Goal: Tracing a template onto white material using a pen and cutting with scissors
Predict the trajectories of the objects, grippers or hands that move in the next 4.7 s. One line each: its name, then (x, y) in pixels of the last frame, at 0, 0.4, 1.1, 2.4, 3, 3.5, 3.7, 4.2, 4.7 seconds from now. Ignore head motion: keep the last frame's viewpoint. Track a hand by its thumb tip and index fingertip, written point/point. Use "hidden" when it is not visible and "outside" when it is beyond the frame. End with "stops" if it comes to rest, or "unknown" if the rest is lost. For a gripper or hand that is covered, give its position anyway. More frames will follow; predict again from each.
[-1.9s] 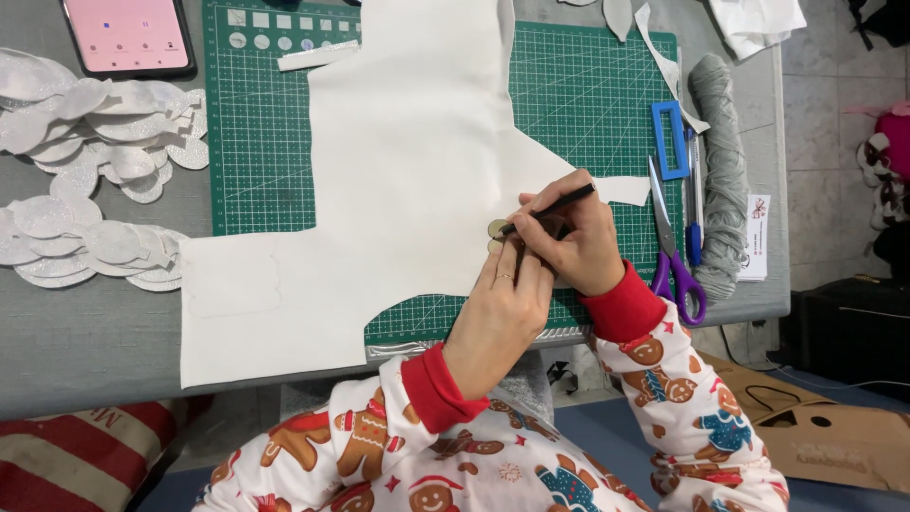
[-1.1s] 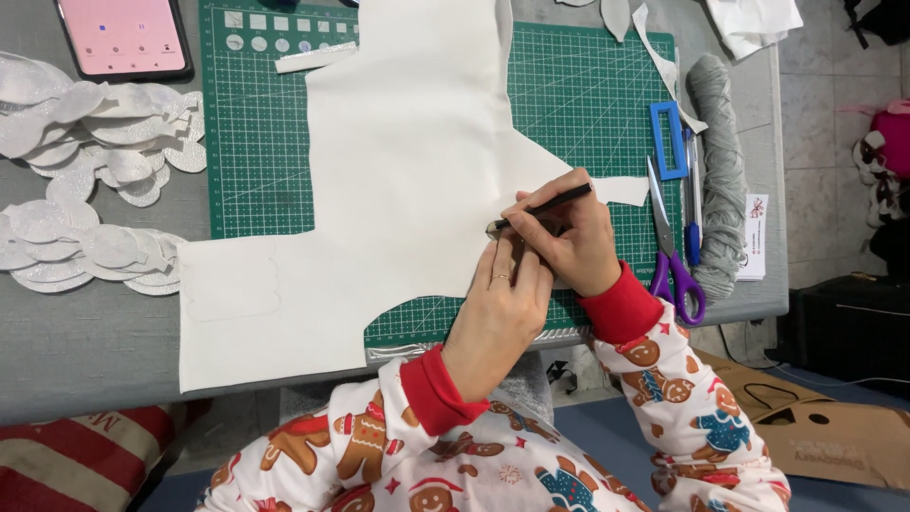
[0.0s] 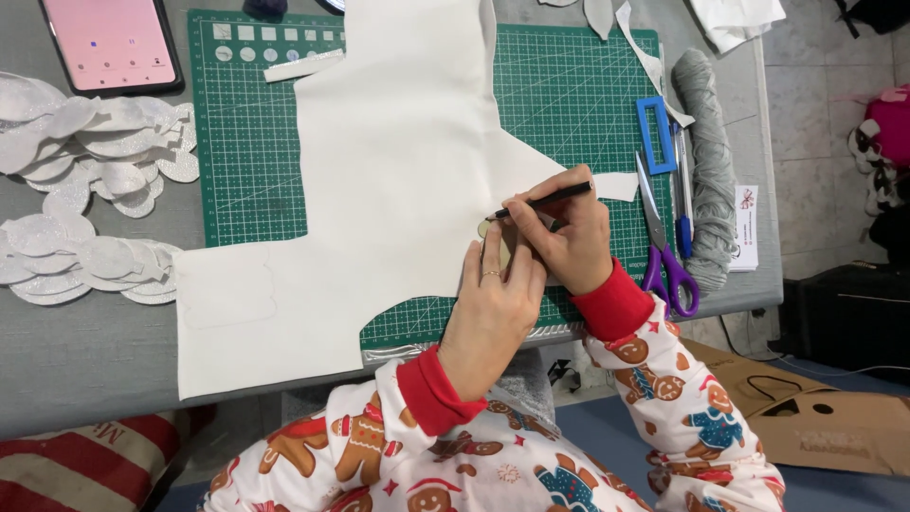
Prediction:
black pen: (539, 202) (550, 203) (575, 209) (602, 224) (603, 223) (606, 219) (606, 218) (624, 217) (610, 245)
left hand: (513, 269)/(528, 255) (516, 271)/(532, 252) (530, 271)/(536, 249) (519, 278)/(547, 244) (516, 283)/(550, 246) (516, 284)/(549, 248) (515, 286)/(548, 248) stops
right hand: (513, 202)/(539, 195) (526, 204)/(553, 196) (547, 204)/(573, 201) (577, 212)/(602, 216) (579, 211)/(602, 218) (582, 207)/(605, 213) (581, 205)/(603, 211) (598, 202)/(619, 207) (590, 231)/(606, 238)

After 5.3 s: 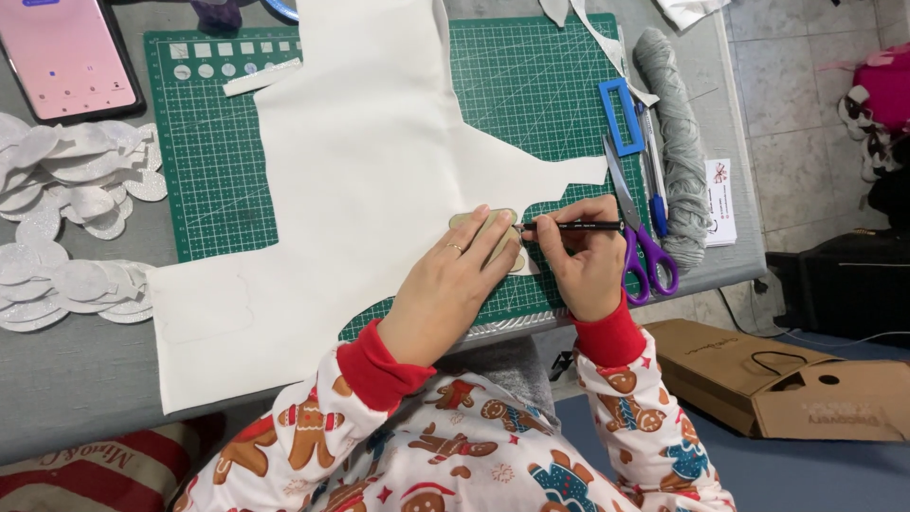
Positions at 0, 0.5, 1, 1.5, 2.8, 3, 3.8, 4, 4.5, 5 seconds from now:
black pen: (570, 226) (573, 228) (575, 231) (581, 230) (572, 244) (597, 236) (572, 249) (572, 252) stops
right hand: (548, 215)/(566, 221) (553, 216)/(568, 223) (553, 216)/(568, 225) (555, 217)/(572, 227) (548, 232)/(565, 240) (565, 222)/(585, 227) (542, 237)/(564, 246) (539, 239)/(561, 249) (549, 238)/(568, 251) (543, 246)/(563, 256)

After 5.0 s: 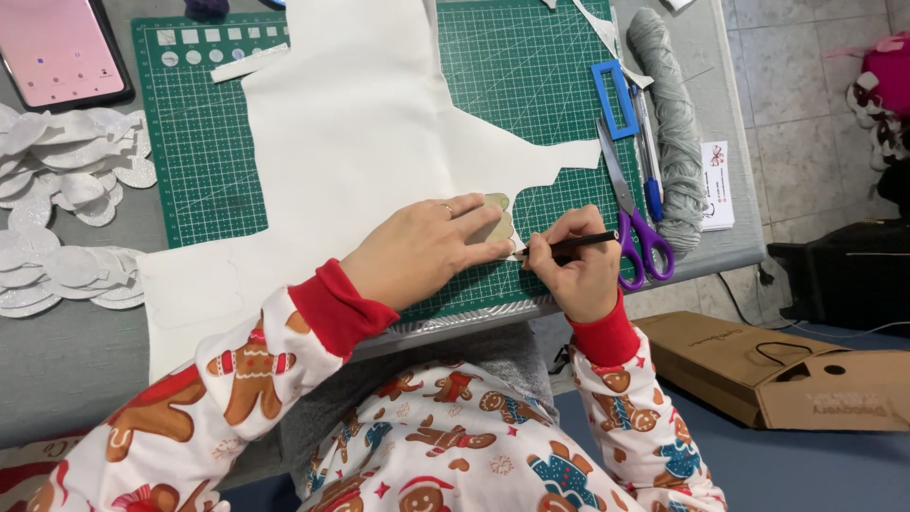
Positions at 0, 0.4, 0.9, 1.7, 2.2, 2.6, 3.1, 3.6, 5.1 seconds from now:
black pen: (566, 245) (546, 249) (512, 258) (529, 251) (538, 246) (536, 249) (548, 243) (561, 240) (488, 212)
left hand: (472, 245)/(504, 246) (472, 250)/(491, 247) (467, 256)/(479, 249) (466, 249)/(488, 245) (468, 253)/(493, 245) (465, 252)/(494, 244) (463, 245)/(503, 246) (462, 244)/(503, 247) (552, 311)/(515, 244)
right hand: (537, 232)/(556, 242) (509, 249)/(533, 242) (476, 259)/(502, 254) (496, 249)/(519, 248) (507, 246)/(532, 246) (504, 247)/(528, 247) (514, 244)/(539, 243) (529, 238)/(552, 236) (464, 226)/(480, 210)

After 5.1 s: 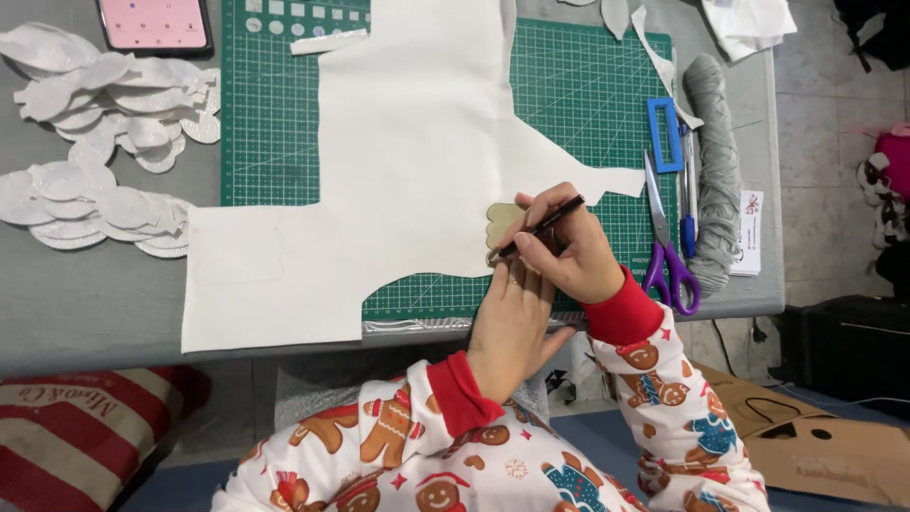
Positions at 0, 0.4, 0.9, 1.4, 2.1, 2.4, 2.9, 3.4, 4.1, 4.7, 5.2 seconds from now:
black pen: (540, 226) (534, 232) (534, 235) (534, 234) (535, 228) (539, 224) (540, 222) (536, 217) (538, 212) (548, 206) (668, 284)
left hand: (578, 332)/(552, 261) (576, 325)/(550, 260) (575, 326)/(549, 262) (579, 327)/(549, 262) (577, 325)/(553, 258) (577, 325)/(554, 253) (579, 326)/(554, 253) (574, 327)/(552, 254) (576, 327)/(554, 251) (577, 327)/(556, 248) (513, 264)/(488, 199)
right hand: (514, 236)/(533, 223) (506, 241)/(527, 232) (507, 241)/(528, 234) (507, 239)/(528, 232) (509, 233)/(531, 226) (512, 225)/(536, 221) (512, 222)/(536, 219) (508, 217)/(532, 213) (513, 211)/(535, 209) (531, 199)/(552, 196) (669, 273)/(689, 271)

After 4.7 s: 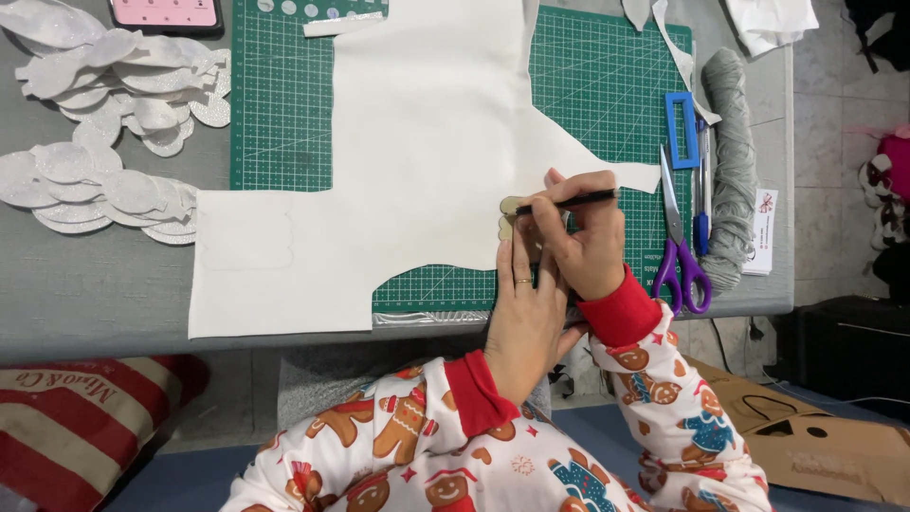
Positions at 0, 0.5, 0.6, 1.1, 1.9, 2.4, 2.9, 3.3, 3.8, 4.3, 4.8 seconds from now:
black pen: (562, 203) (681, 286) (682, 296) (676, 303) (555, 283) (551, 284) (540, 284) (519, 279) (586, 230) (480, 183) (475, 187)
scalloped tan cardboard template: (529, 229) (533, 236) (533, 236) (444, 237) (461, 234) (461, 234) (461, 233) (460, 235) (453, 233) (453, 227) (453, 225)
left hand: (586, 327)/(567, 246) (522, 261)/(499, 195) (524, 261)/(505, 212) (436, 222)/(425, 223) (455, 208)/(440, 214) (454, 214)/(435, 204) (444, 228)/(426, 195) (440, 237)/(444, 190) (521, 305)/(476, 227) stops
right hand: (544, 196)/(567, 194) (683, 274)/(702, 273) (674, 286)/(695, 285) (667, 285)/(650, 274) (508, 275)/(492, 267) (517, 278)/(484, 267) (508, 280)/(473, 264) (501, 270)/(449, 260) (580, 225)/(556, 221) (452, 182)/(477, 171) (446, 191)/(473, 181)

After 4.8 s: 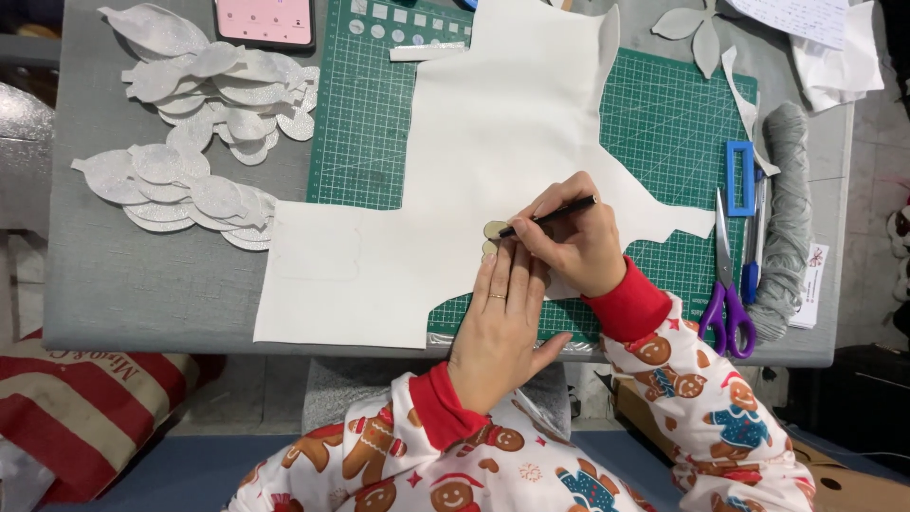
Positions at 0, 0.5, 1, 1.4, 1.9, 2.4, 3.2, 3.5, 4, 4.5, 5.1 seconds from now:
black pen: (543, 219) (541, 215) (542, 214) (543, 212) (550, 210) (561, 215) (596, 225) (609, 229) (616, 239) stops
left hand: (575, 331)/(540, 256) (573, 332)/(542, 257) (575, 331)/(542, 258) (574, 331)/(544, 254) (574, 330)/(546, 252) (576, 331)/(545, 257) (576, 332)/(548, 252) (576, 334)/(548, 254) (576, 336)/(550, 254) (579, 342)/(553, 251) (579, 345)/(556, 242)
right hand: (514, 220)/(543, 212) (512, 216)/(539, 208) (516, 213)/(544, 204) (520, 210)/(546, 203) (524, 208)/(553, 202) (536, 212)/(565, 208) (570, 216)/(599, 216) (583, 218)/(610, 220) (597, 225)/(620, 228) (586, 230)/(609, 234) (594, 223)/(616, 229)

